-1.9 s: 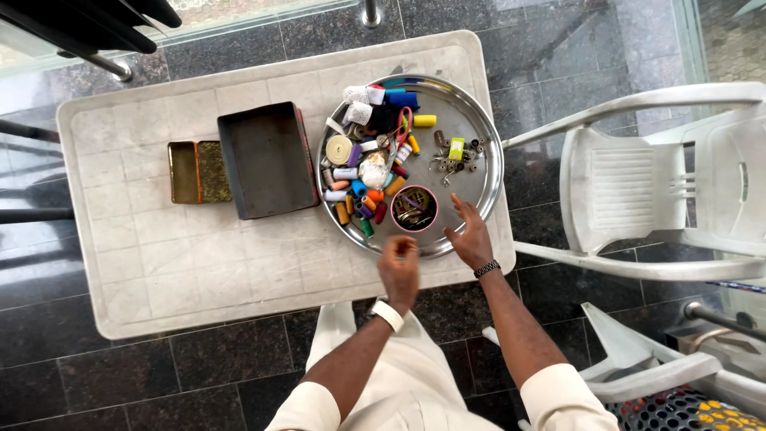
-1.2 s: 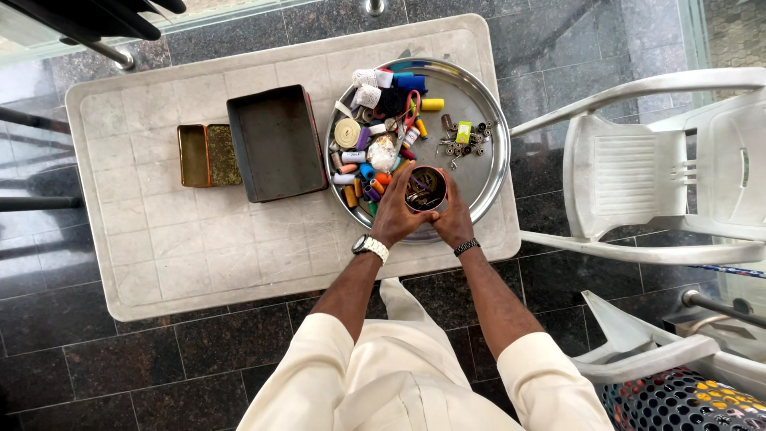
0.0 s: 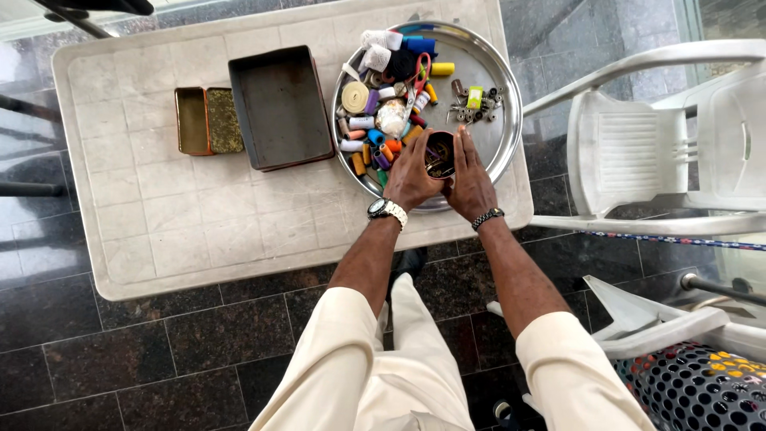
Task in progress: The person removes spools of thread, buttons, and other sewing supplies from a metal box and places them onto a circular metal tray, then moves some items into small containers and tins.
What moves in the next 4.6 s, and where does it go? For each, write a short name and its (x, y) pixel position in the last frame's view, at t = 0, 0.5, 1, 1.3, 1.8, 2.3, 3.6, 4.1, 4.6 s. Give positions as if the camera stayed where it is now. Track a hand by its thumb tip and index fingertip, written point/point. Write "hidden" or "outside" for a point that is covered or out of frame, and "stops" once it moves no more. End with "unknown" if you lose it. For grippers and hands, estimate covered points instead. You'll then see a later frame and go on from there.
pink cylindrical tin can: (440, 154) (449, 153) (452, 165) (454, 172) (458, 177) (452, 175) (443, 177) (441, 177) (449, 167)
left hand: (447, 181)/(429, 129) (461, 163)/(425, 135) (448, 165)/(415, 146) (443, 173)/(427, 151) (442, 187)/(427, 144) (454, 203)/(437, 155) (448, 202)/(420, 162) (443, 199)/(420, 162) (467, 192)/(438, 151)
right hand: (442, 183)/(460, 135) (454, 193)/(480, 139) (462, 201)/(470, 149) (467, 201)/(469, 154) (472, 201)/(466, 157) (473, 185)/(457, 153) (456, 194)/(445, 161) (457, 191)/(444, 159) (450, 188)/(444, 141)

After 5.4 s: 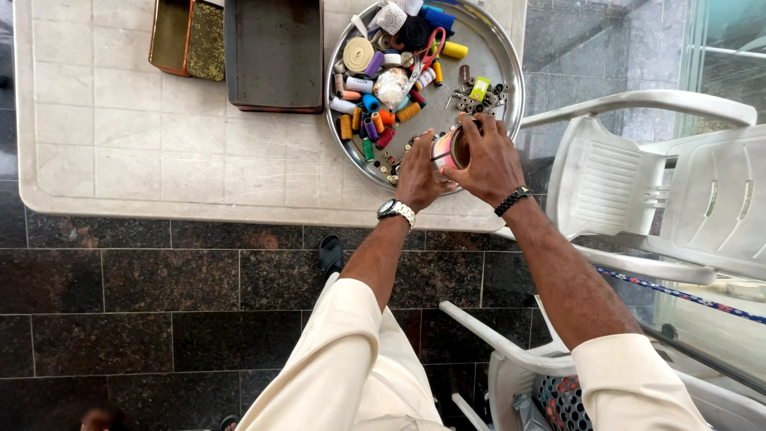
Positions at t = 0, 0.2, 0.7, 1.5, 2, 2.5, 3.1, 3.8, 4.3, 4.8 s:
pink cylindrical tin can: (451, 151) (447, 153) (449, 150) (468, 153) (479, 153) (481, 151) (486, 152) (433, 88) (241, 54) (63, 13)
left hand: (457, 192)/(435, 129) (440, 187)/(413, 143) (433, 178)/(415, 142) (466, 183)/(484, 123) (467, 175)/(501, 124) (464, 174)/(493, 122) (471, 177)/(483, 124) (433, 129)/(416, 61) (268, 84)/(223, 22) (116, 54)/outside
right hand: (444, 174)/(464, 116) (445, 173)/(467, 115) (445, 171)/(469, 110) (467, 161)/(489, 108) (467, 174)/(495, 113) (470, 166)/(496, 112) (471, 186)/(511, 139) (435, 133)/(475, 69) (256, 78)/(292, 12) (97, 45)/outside

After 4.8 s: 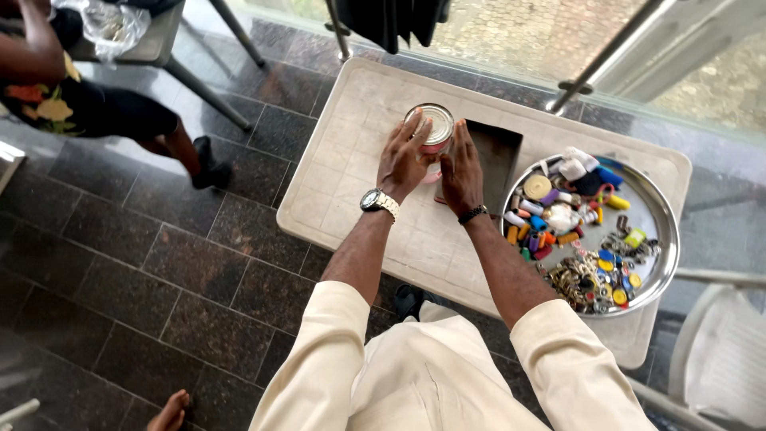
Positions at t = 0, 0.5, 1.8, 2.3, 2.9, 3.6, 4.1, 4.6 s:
pink cylindrical tin can: (430, 134) (388, 112) (368, 90) (370, 97) (366, 94) (369, 99) (370, 101) (373, 106)
left hand: (434, 157)/(428, 118) (403, 139)/(395, 109) (383, 138)/(358, 100) (385, 138)/(368, 101) (387, 141)/(367, 102) (388, 144)/(368, 103) (386, 144)/(364, 101) (380, 143)/(373, 104)
right hand: (441, 154)/(457, 123) (407, 133)/(404, 107) (375, 130)/(395, 89) (376, 140)/(390, 105) (388, 119)/(382, 103) (392, 126)/(390, 105) (390, 128)/(392, 106) (385, 132)/(389, 113)

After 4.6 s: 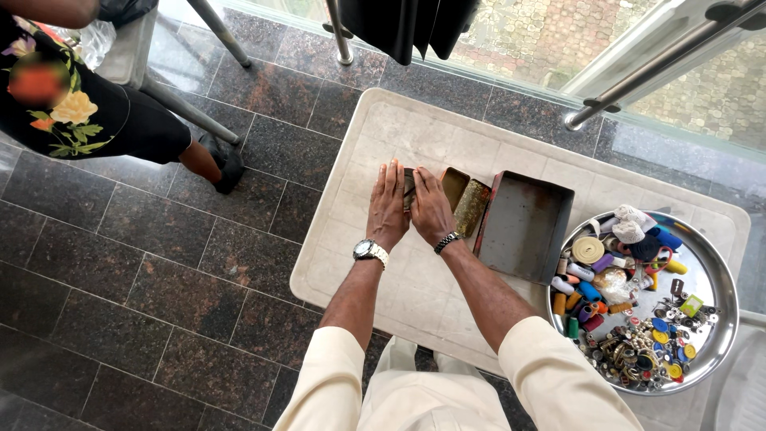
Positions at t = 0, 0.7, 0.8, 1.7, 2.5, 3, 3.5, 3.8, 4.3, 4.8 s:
pink cylindrical tin can: (408, 189) (403, 185) (404, 185) (405, 183) (405, 181) (395, 169) stops
left hand: (405, 204)/(399, 165) (400, 206)/(390, 164) (401, 207)/(391, 164) (404, 205)/(389, 159) (402, 205)/(389, 158) (406, 204)/(388, 158) (424, 201)/(418, 159) (470, 205)/(475, 167) (546, 271)/(529, 231) (614, 299)/(617, 264)
right hand: (413, 195)/(418, 172) (407, 193)/(417, 169) (407, 192)/(418, 168) (402, 195)/(424, 165) (399, 199)/(425, 164) (404, 203)/(426, 170) (436, 201)/(458, 171) (478, 212)/(506, 186) (548, 266)/(578, 246) (613, 294)/(652, 280)

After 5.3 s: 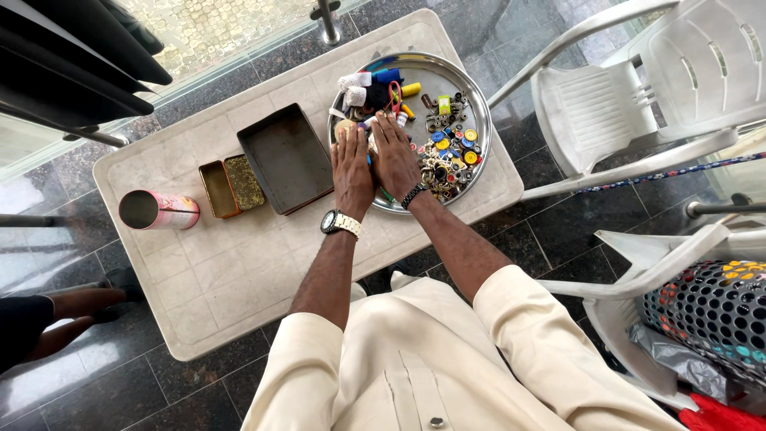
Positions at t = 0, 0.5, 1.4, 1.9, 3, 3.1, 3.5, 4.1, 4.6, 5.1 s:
mustard-brown thread spool: (407, 153) (407, 153) (407, 153) (407, 153) (407, 153) (407, 153) (411, 154) (416, 156) (375, 175) (336, 180)
left hand: (369, 155)/(359, 128) (380, 164)/(372, 139) (377, 170)/(374, 165) (381, 179)/(370, 164) (415, 176)/(405, 160) (414, 173)/(406, 157) (416, 166)/(416, 167) (414, 164)/(412, 160) (374, 182)/(368, 169) (340, 188)/(331, 173)
right hand: (376, 152)/(375, 120) (386, 158)/(390, 127) (450, 161)/(457, 140) (454, 155)/(457, 133) (426, 153)/(418, 147) (425, 152)/(416, 146) (426, 156)/(418, 151) (421, 160)/(413, 152) (385, 180)/(380, 171) (345, 188)/(342, 181)

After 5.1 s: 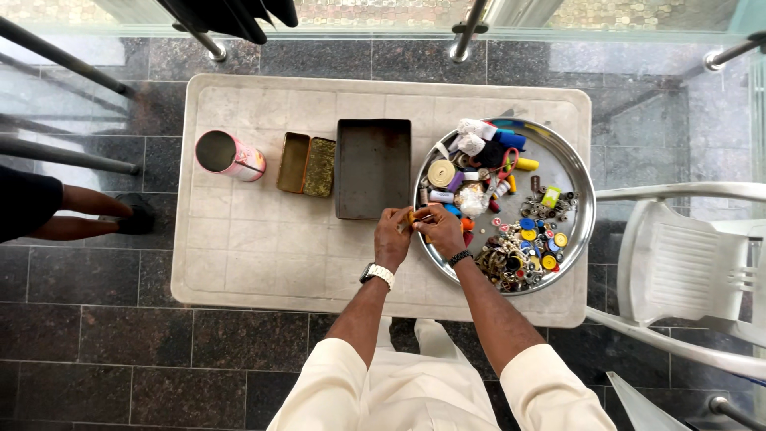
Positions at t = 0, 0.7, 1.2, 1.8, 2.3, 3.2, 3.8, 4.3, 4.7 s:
large yellow thread spool: (527, 164) (527, 164) (527, 164) (527, 164) (527, 164) (527, 164) (527, 164) (538, 172) (549, 180)
left hand: (412, 226)/(411, 208) (400, 218)/(400, 206) (401, 222)/(402, 210) (402, 221)/(401, 208) (400, 217)/(402, 209) (394, 215)/(395, 197) (505, 226)/(501, 200) (539, 211)/(533, 178) (531, 192)/(537, 169)
right hand: (415, 224)/(416, 215) (405, 214)/(399, 203) (406, 214)/(399, 205) (409, 214)/(402, 209) (410, 215)/(402, 209) (499, 191)/(499, 181) (535, 197)/(536, 175) (534, 195)/(534, 179) (551, 186)/(548, 173)

